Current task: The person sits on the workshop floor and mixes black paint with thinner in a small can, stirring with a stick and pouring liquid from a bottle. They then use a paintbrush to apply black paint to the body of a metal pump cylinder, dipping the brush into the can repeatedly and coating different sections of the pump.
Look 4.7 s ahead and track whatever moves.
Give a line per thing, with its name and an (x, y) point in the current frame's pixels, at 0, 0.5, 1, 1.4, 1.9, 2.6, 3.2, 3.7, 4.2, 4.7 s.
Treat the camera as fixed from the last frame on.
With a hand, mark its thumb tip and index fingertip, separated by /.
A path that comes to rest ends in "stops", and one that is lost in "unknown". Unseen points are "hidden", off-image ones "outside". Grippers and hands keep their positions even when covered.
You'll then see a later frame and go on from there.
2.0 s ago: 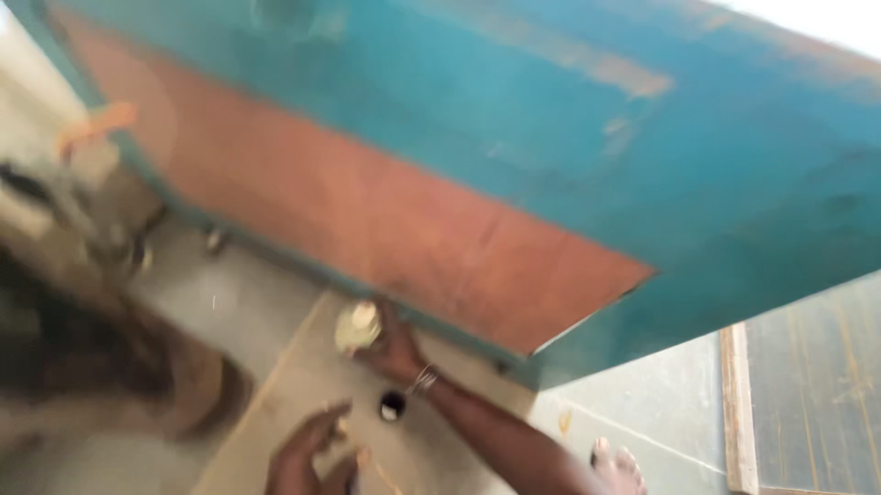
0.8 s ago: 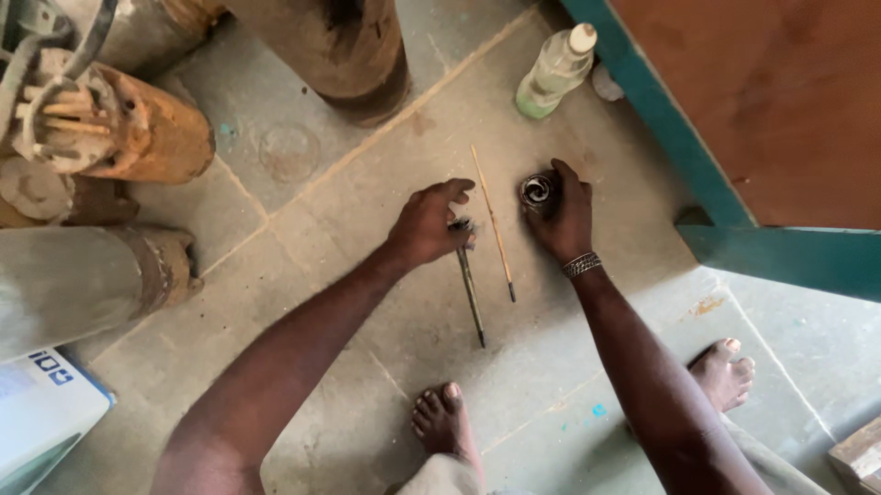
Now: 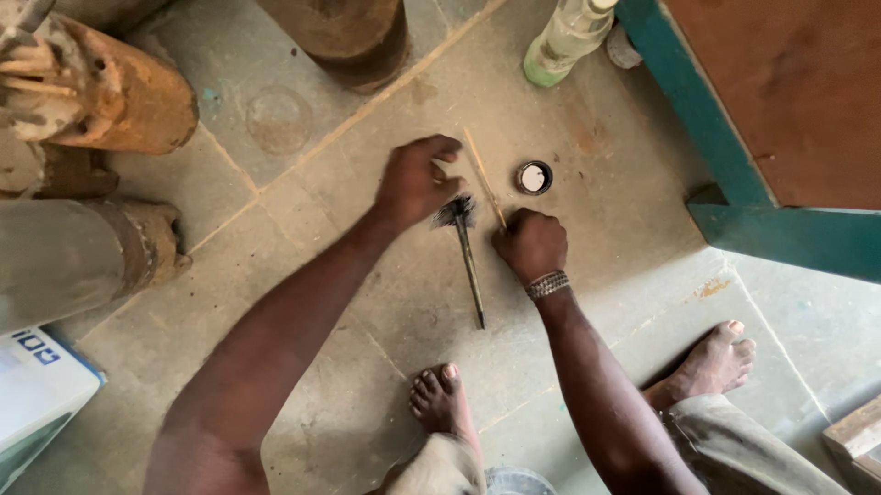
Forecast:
thin wooden stick: (494, 203) (645, 225) (603, 203) (608, 206) (611, 204) (607, 202) (614, 209) (605, 212) (625, 219) (610, 206)
left hand: (459, 184)/(457, 147) (522, 199)/(537, 147) (533, 197)/(545, 162) (532, 202)/(544, 127) (537, 205)/(544, 125) (531, 206)/(545, 125) (535, 205)/(545, 129) (542, 202)/(547, 132) (533, 205)/(546, 134) (534, 201)/(547, 134)
right hand: (503, 230)/(513, 229) (593, 201)/(599, 200) (567, 187)/(570, 186) (569, 185)/(572, 187) (564, 190)/(570, 191) (570, 185)/(574, 187) (567, 189)/(572, 192) (569, 189)/(571, 189) (570, 191)/(571, 193) (571, 186)/(571, 186)

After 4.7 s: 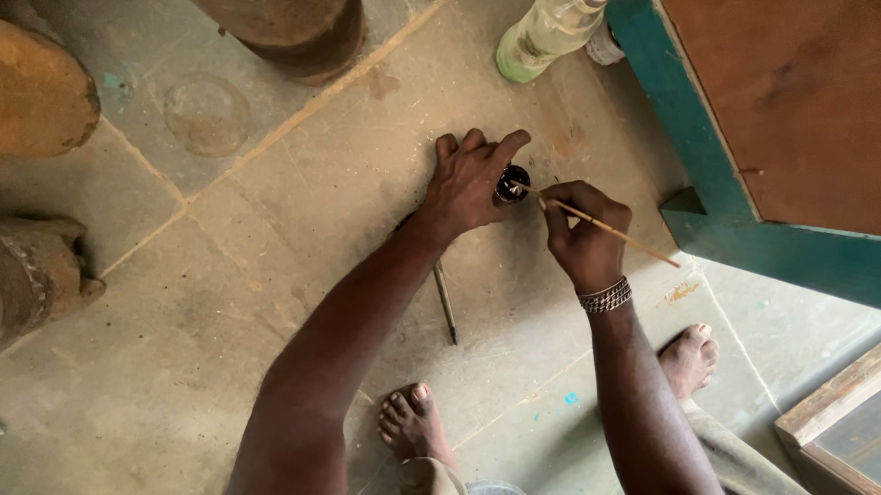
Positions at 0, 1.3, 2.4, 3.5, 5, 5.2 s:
thin wooden stick: (597, 223) (605, 205) (595, 211) (607, 202) (614, 205) (598, 240)
left hand: (508, 207)/(524, 136) (513, 210)/(524, 140) (514, 212)/(515, 150) (502, 214)/(513, 150) stops

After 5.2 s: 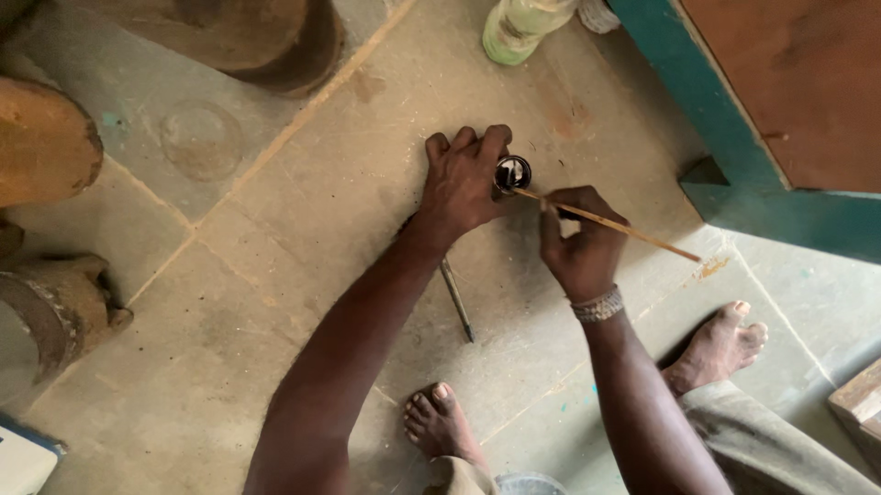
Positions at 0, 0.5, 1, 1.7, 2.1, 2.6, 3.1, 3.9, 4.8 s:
thin wooden stick: (606, 223) (619, 199) (646, 216) (659, 225) (649, 229) (650, 230) (639, 236) (627, 241) (659, 134)
right hand: (552, 193)/(557, 191) (556, 182)/(563, 185) (590, 195)/(596, 199) (612, 216)/(621, 211) (612, 218)/(618, 214) (625, 218)/(628, 216) (614, 220)/(615, 218) (606, 230)/(608, 221) (655, 100)/(649, 102)

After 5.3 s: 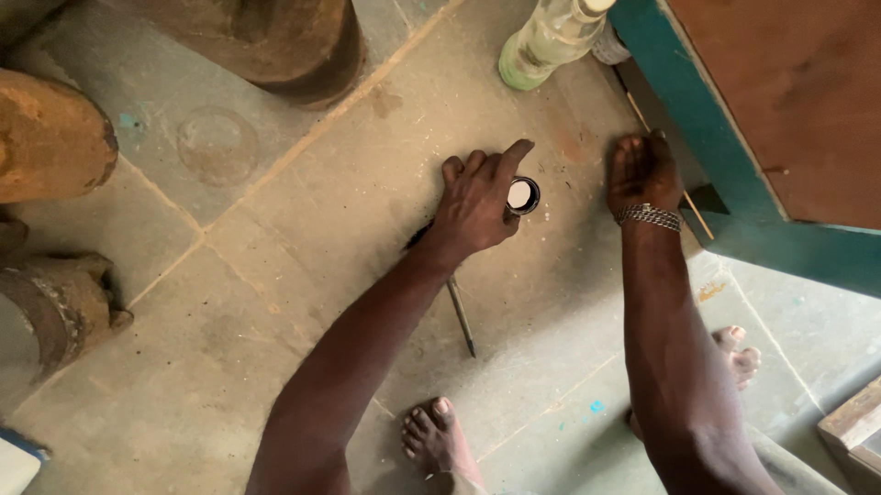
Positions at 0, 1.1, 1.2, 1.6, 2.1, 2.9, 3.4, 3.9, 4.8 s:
small can of black paint: (522, 195) (518, 194) (518, 194) (518, 194) (510, 193) (400, 211) hidden hidden hidden
thin wooden stick: (658, 151) (670, 166) stops
paintbrush with olive-green handle: (457, 300) (487, 249) (513, 233) (615, 255) (671, 211) hidden hidden hidden hidden
left hand: (509, 217)/(524, 141) (303, 315)/(281, 227) (338, 319)/(339, 227) (495, 232)/(476, 139) (511, 211)/(493, 146) (442, 193)/(335, 104) unknown
right hand: (663, 127)/(656, 130) (479, 252)/(483, 241) (503, 229)/(506, 218) (597, 235)/(600, 212) (607, 199)/(614, 191) unknown

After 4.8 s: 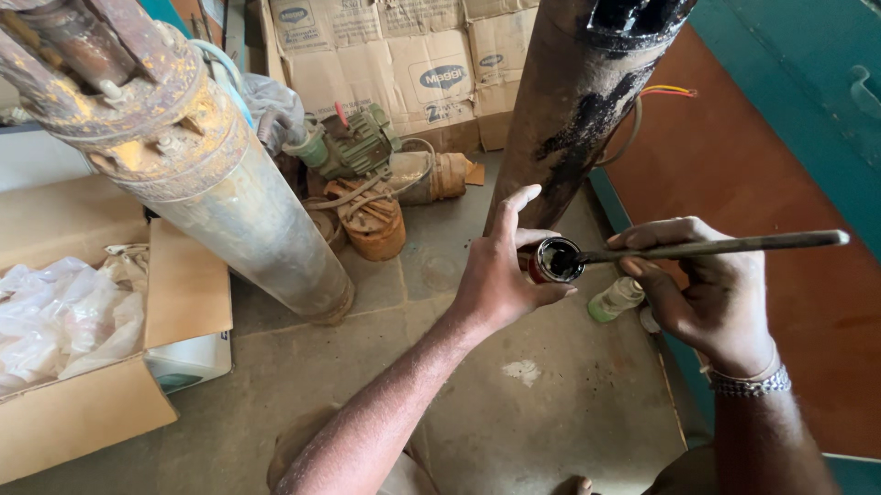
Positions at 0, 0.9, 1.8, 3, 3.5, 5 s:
small can of black paint: (555, 261) (571, 270) (568, 264) (558, 252) (537, 247) (523, 247)
paintbrush with olive-green handle: (699, 249) (713, 233) (685, 225) (677, 232) (742, 155) (708, 184)
left hand: (575, 291)/(533, 187) (583, 301)/(551, 197) (584, 294)/(543, 189) (572, 280)/(524, 180) (545, 278)/(497, 183) (528, 277)/(479, 184)
right hand: (629, 263)/(632, 244) (638, 249)/(652, 235) (676, 215)/(674, 218) (679, 228)/(678, 224) (727, 121)/(743, 127) (676, 151)/(682, 150)

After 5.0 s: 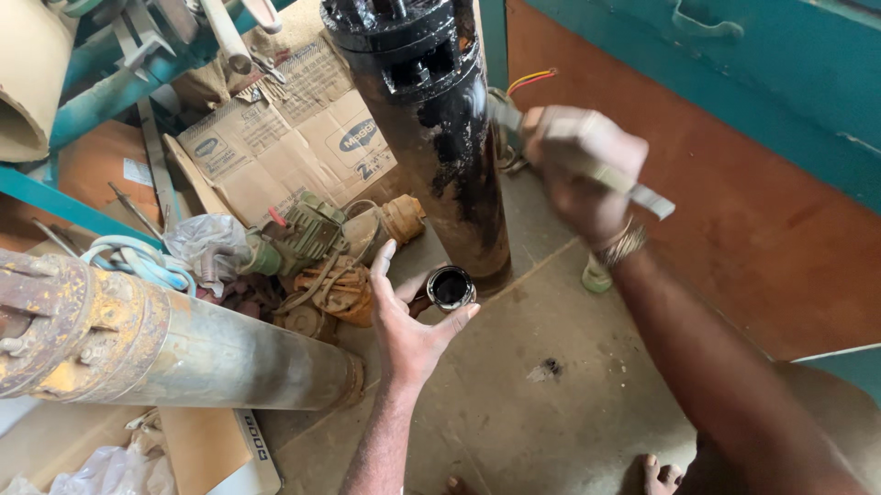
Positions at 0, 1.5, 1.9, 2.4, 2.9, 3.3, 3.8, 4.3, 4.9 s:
paintbrush with olive-green handle: (581, 161) (545, 208) (571, 154) (511, 203) (511, 179) (550, 143) (556, 137) (563, 49) outside
right hand: (541, 144)/(543, 143) (518, 196)/(530, 197) (526, 133)/(537, 136) (485, 185)/(494, 187) (480, 149)/(491, 154) (523, 110)/(518, 118) (531, 106)/(533, 100) (517, 33)/(532, 27) outside

